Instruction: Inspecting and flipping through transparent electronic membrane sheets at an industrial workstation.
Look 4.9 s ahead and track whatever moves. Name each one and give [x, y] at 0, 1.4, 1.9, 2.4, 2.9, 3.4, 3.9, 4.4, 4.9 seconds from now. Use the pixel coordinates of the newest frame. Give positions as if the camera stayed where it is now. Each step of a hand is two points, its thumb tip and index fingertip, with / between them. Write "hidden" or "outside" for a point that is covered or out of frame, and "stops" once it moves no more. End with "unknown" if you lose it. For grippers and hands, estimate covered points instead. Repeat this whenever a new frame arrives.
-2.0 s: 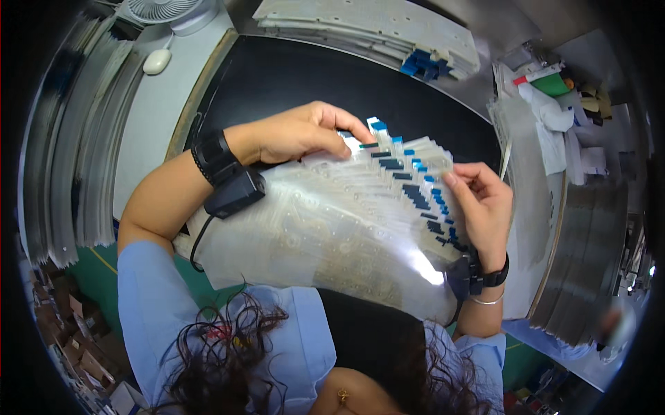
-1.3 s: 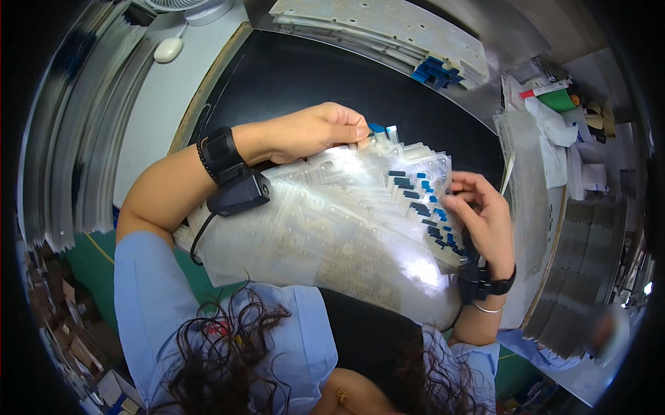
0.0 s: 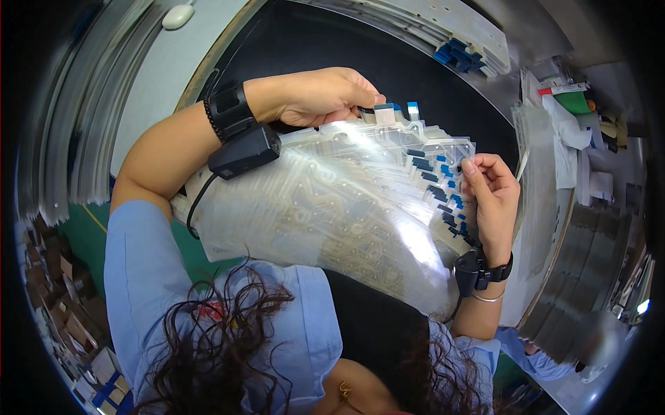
stack of translucent membrane sheets with blue tabs: [330, 216] [352, 225] [351, 230] [350, 231] [354, 204] [341, 205] stops
single transparent circuit membrane sheet: [335, 171] [363, 154] [361, 157] [358, 159] [539, 131] [540, 171] stops
left hand: [380, 102]/[381, 122] [382, 129]/[385, 132] [380, 132]/[385, 134] [381, 132]/[387, 133] [372, 149]/[397, 115] [376, 150]/[394, 132] stops
right hand: [467, 165]/[467, 164] [489, 188]/[489, 177] [487, 191]/[489, 181] [487, 192]/[488, 181] [578, 242]/[582, 240] [475, 169]/[485, 148] [466, 164]/[464, 161] stops

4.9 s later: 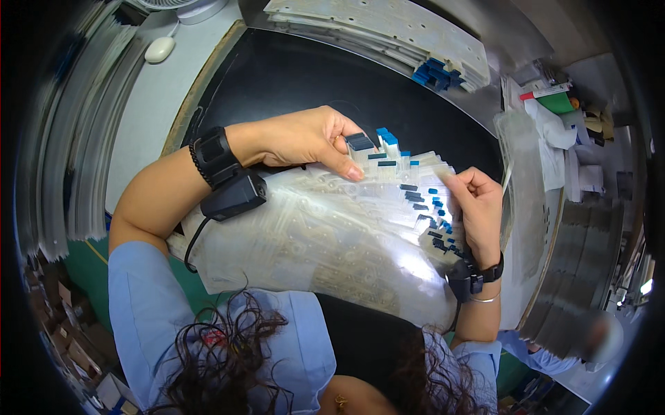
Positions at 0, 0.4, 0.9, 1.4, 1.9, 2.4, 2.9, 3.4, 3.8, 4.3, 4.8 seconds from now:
left hand: [360, 180]/[373, 164] [360, 179]/[369, 168] [364, 175]/[373, 161] [365, 169]/[377, 159] [358, 176]/[374, 165] [356, 177]/[372, 166] [362, 176]/[374, 161] [362, 180]/[376, 162] [361, 178]/[373, 162] [364, 178]/[376, 163] [366, 156]/[374, 156]

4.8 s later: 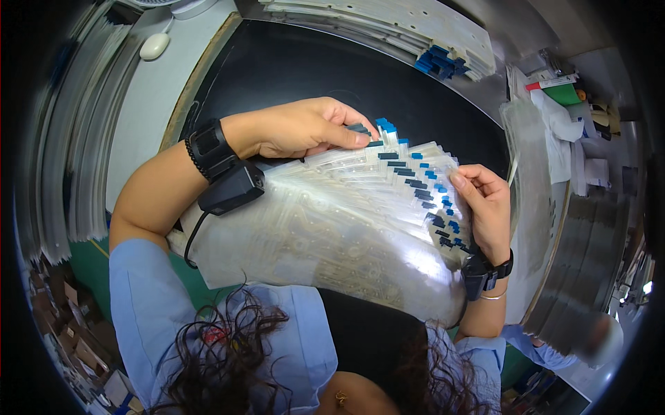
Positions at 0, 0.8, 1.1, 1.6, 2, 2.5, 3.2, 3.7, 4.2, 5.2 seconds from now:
left hand: [368, 147]/[378, 146] [358, 171]/[377, 155] [356, 178]/[376, 157] [359, 176]/[378, 155] [363, 172]/[377, 156] [356, 176]/[375, 158] [359, 175]/[376, 156] [355, 177]/[375, 158] [358, 178]/[377, 158] [351, 178]/[366, 166]
right hand: [455, 178]/[451, 172] [450, 170]/[449, 174] [451, 169]/[449, 168] [451, 175]/[458, 163] [452, 169]/[449, 167] [448, 166]/[447, 167] [454, 171]/[450, 169] [450, 167]/[446, 169] [440, 159]/[441, 165] [448, 163]/[446, 162]

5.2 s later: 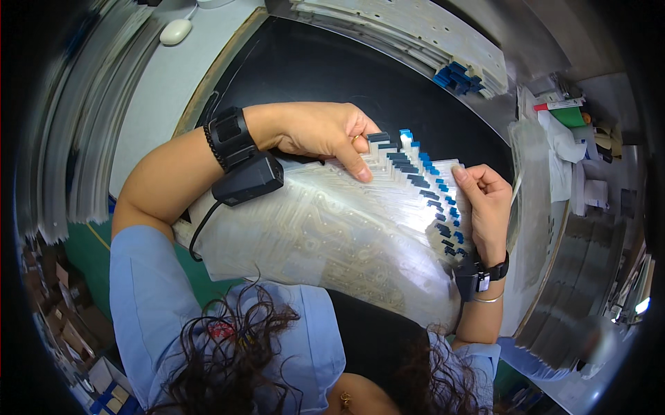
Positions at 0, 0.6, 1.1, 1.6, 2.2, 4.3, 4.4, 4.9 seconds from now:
stack of translucent membrane sheets with blue tabs: [335, 226] [338, 224] [339, 225] [339, 223] [336, 225] [360, 120] [349, 112] [411, 25]
left hand: [367, 182]/[380, 173] [369, 180]/[380, 173] [371, 176]/[372, 171] [376, 173]/[374, 171] [370, 176]/[376, 174] [424, 136]/[412, 91] [416, 136]/[406, 89] [406, 26]/[429, 8]
right hand: [457, 176]/[455, 175] [456, 178]/[455, 176] [456, 179]/[454, 181] [454, 172]/[451, 172] [453, 176]/[450, 175] [435, 220]/[454, 169] [445, 225]/[461, 182] [508, 197]/[504, 183]

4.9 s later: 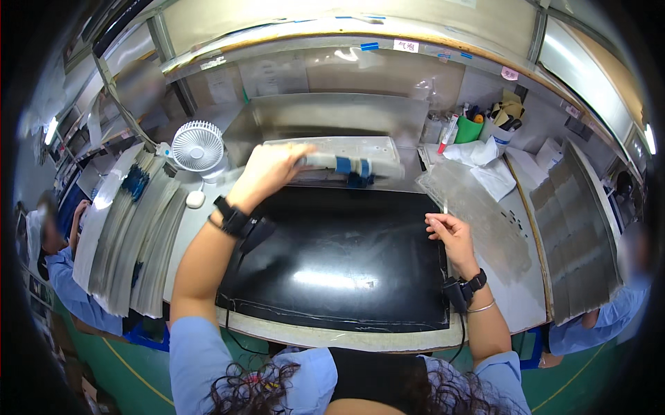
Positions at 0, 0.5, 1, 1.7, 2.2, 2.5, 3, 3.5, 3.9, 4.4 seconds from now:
stack of translucent membrane sheets with blue tabs: [306, 166] [319, 149] stops
stack of translucent membrane sheets with blue tabs: [103, 207] [103, 207] [98, 216] [103, 213] [288, 206] [319, 221] stops
left hand: [306, 167]/[312, 150] [301, 162]/[293, 127] [118, 204]/[107, 195] [96, 204]/[92, 194] [273, 211]/[274, 194] [310, 226]/[303, 204] [251, 225]/[243, 194] [253, 216]/[251, 200] [239, 198]/[247, 201] [240, 200]/[248, 208]
right hand: [434, 222]/[428, 216] [423, 245]/[419, 238] [346, 295]/[327, 260] [341, 305]/[325, 285] [374, 212]/[388, 154] [387, 232]/[398, 210] [405, 223]/[423, 187] [388, 238]/[393, 203] [394, 234]/[396, 196] [392, 222]/[392, 189]

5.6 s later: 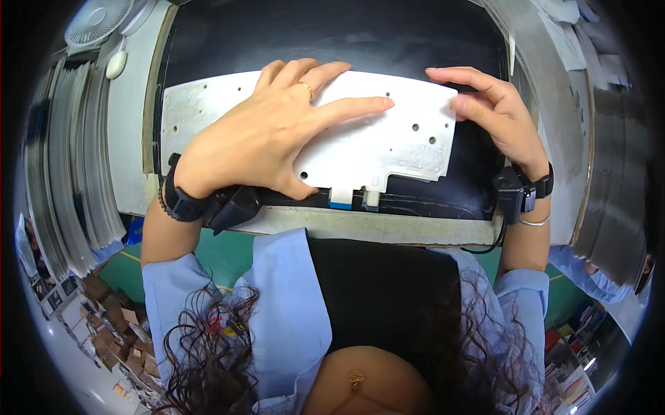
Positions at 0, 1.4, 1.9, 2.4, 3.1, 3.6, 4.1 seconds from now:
stack of translucent membrane sheets with blue tabs: [312, 130] [311, 126] [310, 120] [308, 119] [310, 115] [312, 115] [305, 114]
left hand: [307, 178]/[383, 107] [332, 120]/[330, 46] [327, 107]/[318, 32] [351, 165]/[366, 75] [348, 153]/[357, 67] [341, 139]/[343, 57] [341, 134]/[338, 53]
right hand: [454, 102]/[432, 78] [435, 79]/[432, 80] [437, 84]/[433, 76] [434, 87]/[431, 79] [436, 86]/[434, 86] [428, 82]/[433, 87] [434, 88]/[433, 90]

